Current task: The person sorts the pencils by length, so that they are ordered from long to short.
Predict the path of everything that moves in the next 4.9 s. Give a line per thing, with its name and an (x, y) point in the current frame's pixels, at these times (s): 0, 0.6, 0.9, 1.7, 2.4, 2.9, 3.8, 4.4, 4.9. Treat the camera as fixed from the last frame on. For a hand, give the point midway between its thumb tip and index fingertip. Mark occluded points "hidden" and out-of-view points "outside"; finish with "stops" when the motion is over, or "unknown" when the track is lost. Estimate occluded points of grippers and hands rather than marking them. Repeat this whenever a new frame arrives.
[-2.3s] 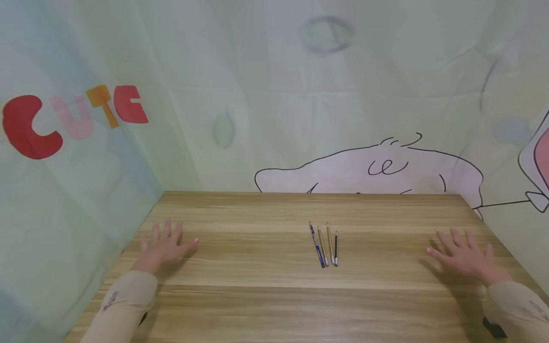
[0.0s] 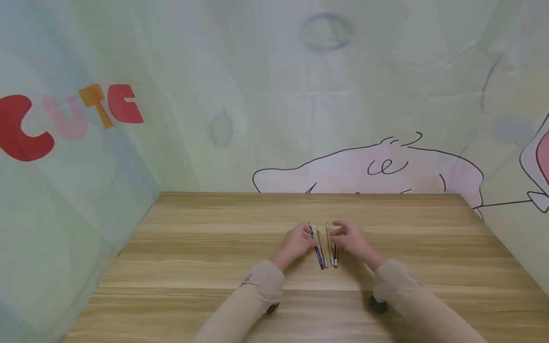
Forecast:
blue patterned pencil: (316, 246) (316, 246) (314, 247) (314, 247) (317, 236) (325, 235) (336, 251) (349, 268) (366, 268)
longer yellow pencil: (329, 245) (328, 245) (328, 245) (327, 245) (330, 234) (336, 231) (344, 250) (358, 264) (382, 262)
left hand: (304, 237) (307, 239) (305, 240) (305, 242) (308, 228) (315, 224) (326, 244) (341, 259) (356, 260)
right hand: (321, 229) (315, 233) (315, 235) (314, 237) (316, 227) (325, 224) (331, 244) (343, 256) (368, 254)

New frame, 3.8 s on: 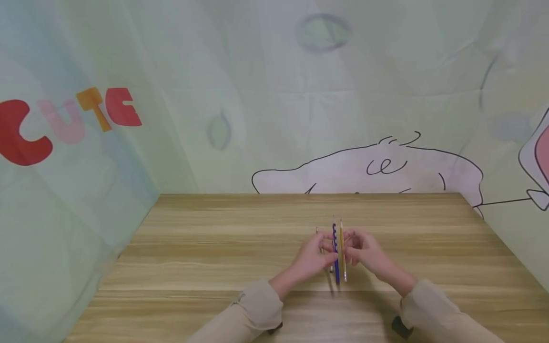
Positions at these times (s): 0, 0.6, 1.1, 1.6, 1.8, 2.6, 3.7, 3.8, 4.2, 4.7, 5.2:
blue patterned pencil: (335, 252) (350, 269) (367, 267) (365, 263) (366, 262) stops
longer yellow pencil: (343, 251) (358, 265) (382, 262) (393, 262) (396, 261) (398, 262) (381, 256) (381, 257) (379, 260) stops
left hand: (326, 245) (340, 260) (356, 260) (354, 257) (355, 257) (357, 257) (354, 260) (355, 261) (356, 257) stops
right hand: (331, 244) (343, 256) (367, 254) (379, 254) (381, 255) (383, 255) (366, 249) (365, 250) (364, 254) stops

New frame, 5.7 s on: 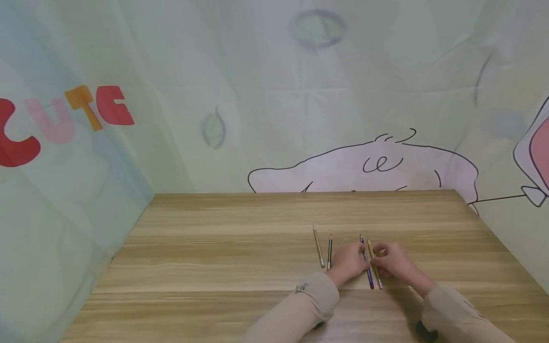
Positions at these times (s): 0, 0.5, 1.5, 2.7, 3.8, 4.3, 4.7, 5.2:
shorter yellow pencil: (318, 247) (318, 247) (319, 249) (318, 248) (323, 234) (330, 244) (333, 254) (339, 256)
short black pencil: (329, 252) (329, 252) (329, 252) (332, 252) (339, 238) (340, 248) (342, 257) (348, 258)
left hand: (356, 255) (349, 250) (308, 237) (308, 240) (314, 231) (321, 242) (324, 252) (331, 254)
right hand: (360, 256) (362, 250) (325, 238) (318, 246) (328, 231) (328, 240) (329, 249) (334, 251)

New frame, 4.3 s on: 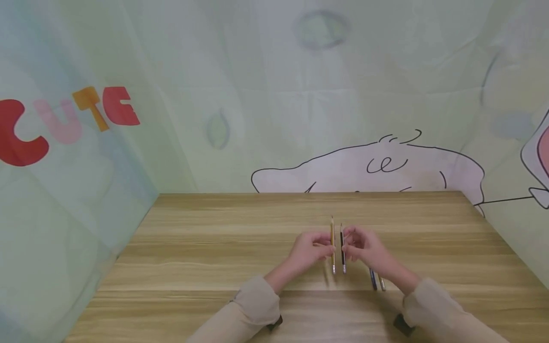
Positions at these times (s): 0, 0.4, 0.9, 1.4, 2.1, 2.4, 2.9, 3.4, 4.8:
shorter yellow pencil: (333, 245) (336, 254) (342, 257) (368, 257) (391, 258) (400, 260) (408, 271) (404, 274) (389, 268)
short black pencil: (343, 249) (345, 258) (351, 259) (381, 256) (416, 256) (422, 257) (427, 257) stops
left hand: (324, 243) (327, 253) (334, 254) (358, 256) (380, 256) (389, 258) (396, 267) (392, 266) (375, 261)
right hand: (331, 241) (332, 250) (337, 252) (364, 246) (400, 246) (406, 246) (412, 246) (413, 247) (410, 251)

